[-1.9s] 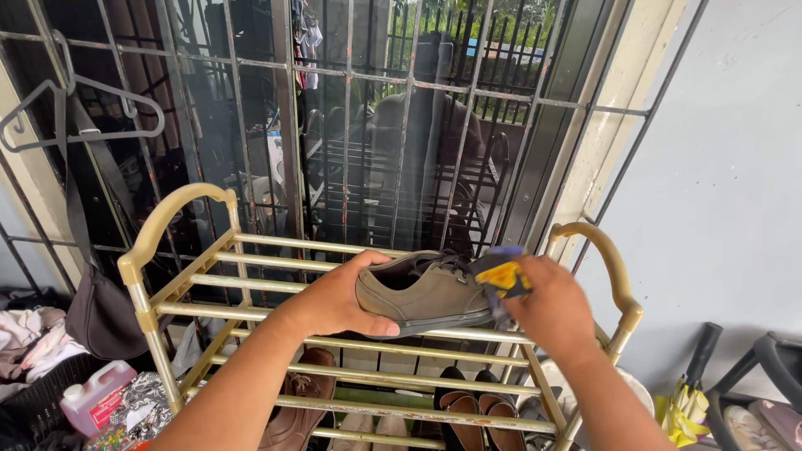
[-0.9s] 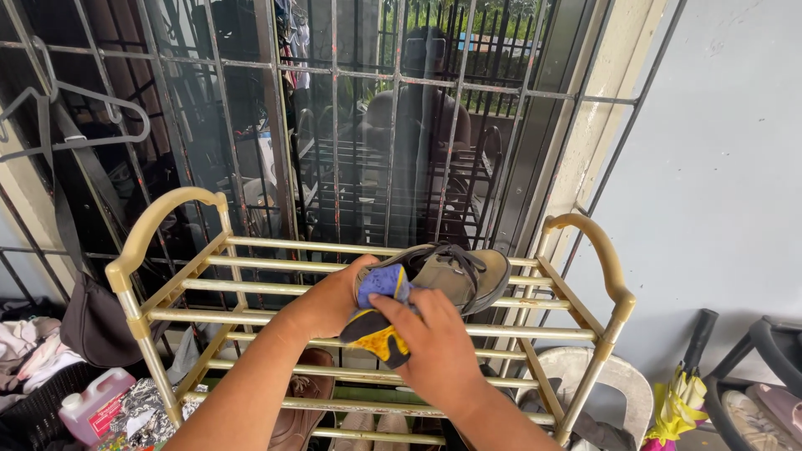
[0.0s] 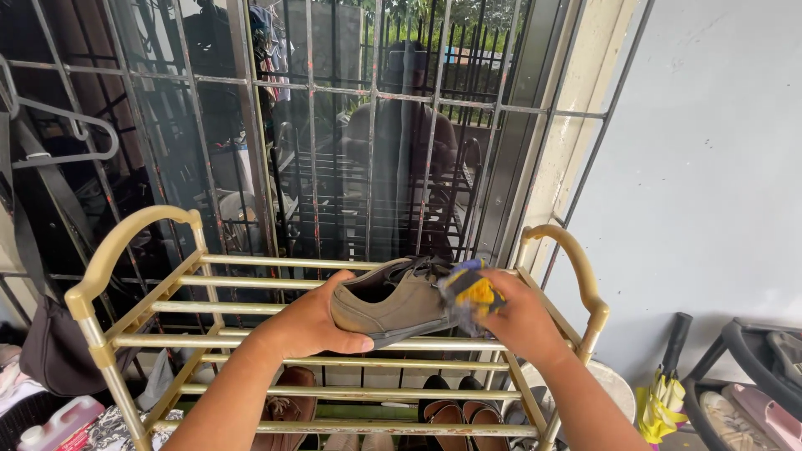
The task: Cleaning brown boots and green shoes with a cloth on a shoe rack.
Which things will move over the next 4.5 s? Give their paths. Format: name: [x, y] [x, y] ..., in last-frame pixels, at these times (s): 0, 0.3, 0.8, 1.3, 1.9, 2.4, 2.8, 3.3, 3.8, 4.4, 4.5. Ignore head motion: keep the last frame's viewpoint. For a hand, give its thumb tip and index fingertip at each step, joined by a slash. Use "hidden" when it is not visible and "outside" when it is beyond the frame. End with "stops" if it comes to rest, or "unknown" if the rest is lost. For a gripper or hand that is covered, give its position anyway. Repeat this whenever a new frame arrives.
olive green sneaker: [405, 302] [410, 302] [411, 302] [408, 297] [409, 295] [400, 276] [402, 287] [394, 286] [411, 302] [390, 306] [395, 306]
blue, yellow and black cloth: [470, 296] [496, 275] [488, 279] [490, 275] [497, 279] [363, 342] [497, 281] [482, 283] [495, 274] [424, 298] [439, 290]
left hand: [366, 347]/[365, 286] [367, 347]/[362, 280] [365, 339]/[354, 270] [368, 324]/[351, 271] [378, 322]/[340, 265] [359, 286]/[346, 261] [367, 292]/[352, 269] [353, 276]/[346, 275] [380, 326]/[363, 282] [369, 357]/[364, 285] [369, 357]/[361, 283]
right hand: [475, 320]/[472, 278] [505, 293]/[511, 259] [486, 299]/[489, 266] [501, 295]/[511, 267] [501, 306]/[508, 269] [371, 378]/[373, 322] [495, 312]/[507, 268] [486, 316]/[476, 267] [501, 303]/[504, 264] [440, 325]/[435, 281] [448, 308]/[452, 270]

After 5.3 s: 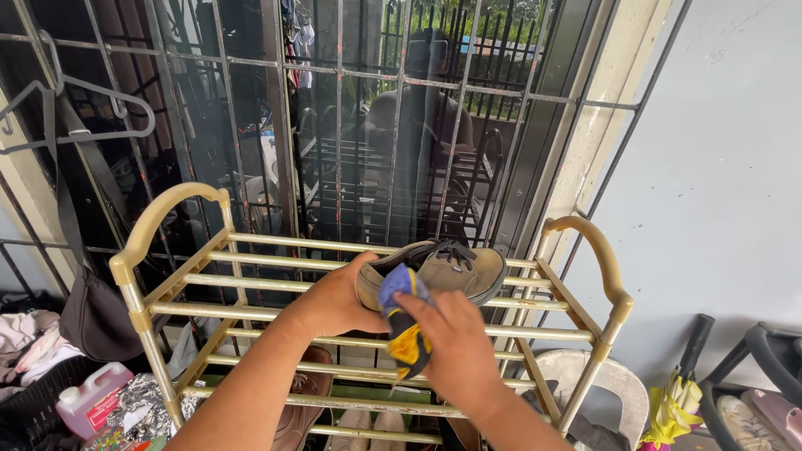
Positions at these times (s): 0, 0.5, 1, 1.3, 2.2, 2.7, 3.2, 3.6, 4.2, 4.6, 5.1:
blue, yellow and black cloth: [405, 319] [525, 259] [498, 279] [512, 265] [526, 251] [515, 260] [511, 256] [513, 253] [508, 274] [462, 285] [493, 293]
left hand: [389, 331]/[385, 267] [396, 330]/[382, 260] [397, 324]/[389, 265] [399, 325]/[382, 256] [395, 327]/[386, 254] [395, 328]/[388, 256] [392, 325]/[391, 253] [393, 325]/[393, 254] [393, 311]/[378, 259] [425, 303]/[393, 274] [399, 296]/[398, 289]
right hand: [410, 349]/[402, 297] [536, 277]/[546, 242] [504, 305]/[500, 271] [512, 286]/[523, 259] [530, 250]/[530, 239] [517, 278]/[529, 255] [514, 278]/[525, 252] [490, 271]/[519, 256] [506, 294]/[509, 273] [453, 321]/[472, 273] [519, 334]/[497, 291]

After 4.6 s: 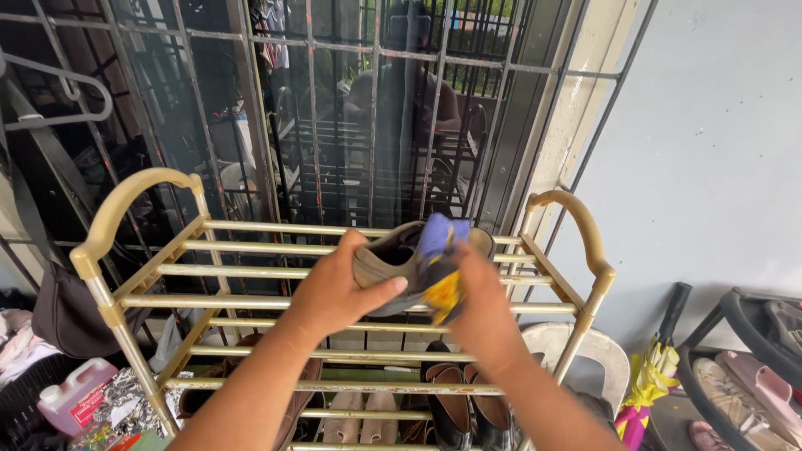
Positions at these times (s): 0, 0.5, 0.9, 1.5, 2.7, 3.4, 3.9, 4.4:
olive green sneaker: [407, 263] [411, 270] [409, 268] [406, 271] [403, 263] [404, 242] [400, 249] [389, 264]
blue, yellow and black cloth: [441, 266] [473, 272] [450, 258] [460, 269] [414, 320] [401, 287] [411, 287] [427, 270]
left hand: [403, 285]/[372, 258] [377, 279]/[377, 273] [379, 282]/[385, 267] [376, 270]/[383, 272] [377, 272]/[385, 265] [372, 268]/[384, 267] [370, 267]/[379, 269] [370, 272]/[359, 267]
right hand: [434, 302]/[451, 252] [500, 312]/[477, 270] [434, 309]/[442, 266] [461, 271]/[475, 245] [416, 345]/[433, 316] [395, 309]/[408, 275] [419, 299]/[434, 273] [430, 272]/[445, 250]

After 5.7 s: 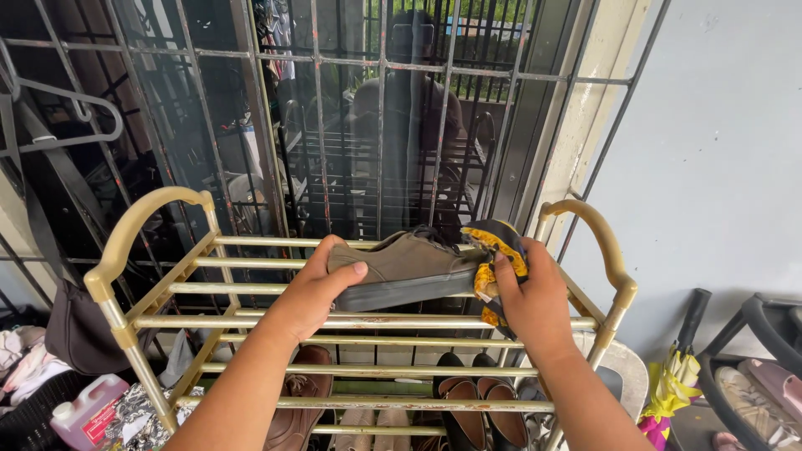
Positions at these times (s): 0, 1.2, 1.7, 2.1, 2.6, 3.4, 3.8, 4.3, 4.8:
olive green sneaker: [407, 269] [407, 286] [407, 273] [400, 277] [419, 277] [419, 268] [429, 288] [414, 273] [461, 285]
blue, yellow and black cloth: [495, 263] [476, 279] [504, 266] [490, 281] [501, 274] [457, 304] [480, 349] [456, 312] [536, 307]
left hand: [362, 265]/[356, 257] [369, 275]/[354, 254] [353, 255]/[346, 253] [346, 247]/[339, 268] [415, 281]/[403, 289] [421, 261]/[412, 247] [420, 263]/[411, 248] [426, 268]/[407, 251] [410, 281]/[396, 230]
right hand: [496, 260]/[509, 246] [470, 304]/[487, 281] [511, 264]/[527, 255] [494, 295]/[503, 272] [508, 273]/[520, 257] [451, 332]/[467, 297] [473, 357]/[490, 339] [423, 339]/[458, 290] [521, 317]/[552, 279]

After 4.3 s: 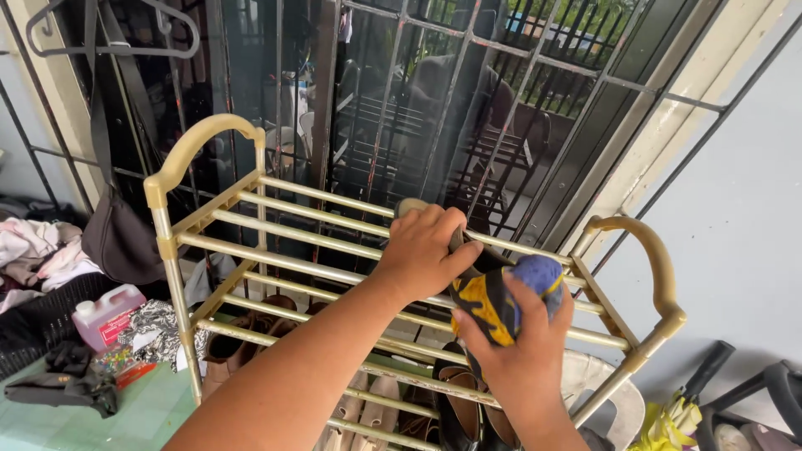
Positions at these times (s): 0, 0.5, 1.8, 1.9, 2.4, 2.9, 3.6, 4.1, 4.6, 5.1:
olive green sneaker: [466, 251] [505, 275] [480, 263] [486, 265] [495, 273] [489, 270] [497, 268] [474, 243] [479, 227] [479, 250]
blue, yellow and black cloth: [505, 298] [580, 313] [501, 283] [541, 297] [534, 304] [553, 278] [590, 265] [505, 271] [459, 290] [498, 284]
left hand: [477, 249]/[459, 228] [461, 257]/[455, 204] [437, 294]/[427, 263] [439, 291]/[428, 250] [450, 302]/[443, 264] [447, 322]/[445, 271] [444, 323]/[443, 249] [418, 257]/[421, 253] [413, 260]/[415, 242] [467, 326]/[446, 250]
right hand: [462, 318]/[513, 277] [562, 320]/[605, 289] [494, 336]/[478, 294] [537, 346]/[532, 297] [484, 345]/[524, 305] [542, 312]/[573, 266] [575, 292]/[603, 254] [498, 330]/[500, 278] [434, 330]/[467, 281] [508, 322]/[521, 265]

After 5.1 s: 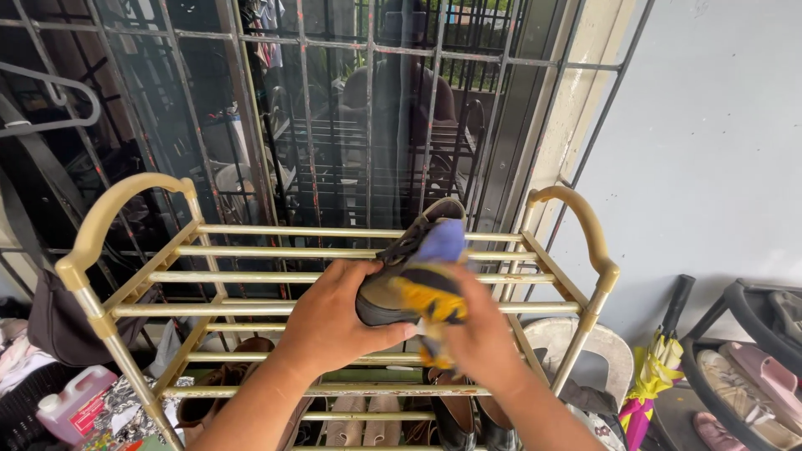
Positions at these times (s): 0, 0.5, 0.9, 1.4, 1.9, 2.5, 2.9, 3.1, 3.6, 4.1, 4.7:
olive green sneaker: [407, 257] [431, 249] [406, 243] [408, 252] [420, 269] [403, 268] [387, 267] [386, 272] [403, 267] [387, 272] [399, 275]
blue, yellow and black cloth: [432, 286] [411, 299] [407, 329] [450, 311] [549, 271] [497, 251] [408, 246] [414, 247] [485, 216] [427, 230] [452, 257]
left hand: [409, 333]/[377, 264] [396, 347]/[375, 285] [388, 319]/[386, 270] [388, 249]/[384, 232] [380, 245]/[352, 227] [370, 294]/[348, 235] [362, 299]/[353, 239] [365, 300]/[352, 243] [363, 297]/[348, 240] [362, 296]/[348, 243] [365, 297]/[348, 247]
right hand: [449, 320]/[447, 263] [439, 335]/[420, 286] [408, 366]/[400, 328] [466, 320]/[465, 293] [542, 296]/[554, 260] [509, 286]/[506, 237] [389, 292]/[394, 242] [403, 272]/[405, 246] [479, 240]/[481, 227] [435, 206]/[425, 200] [448, 263]/[454, 245]

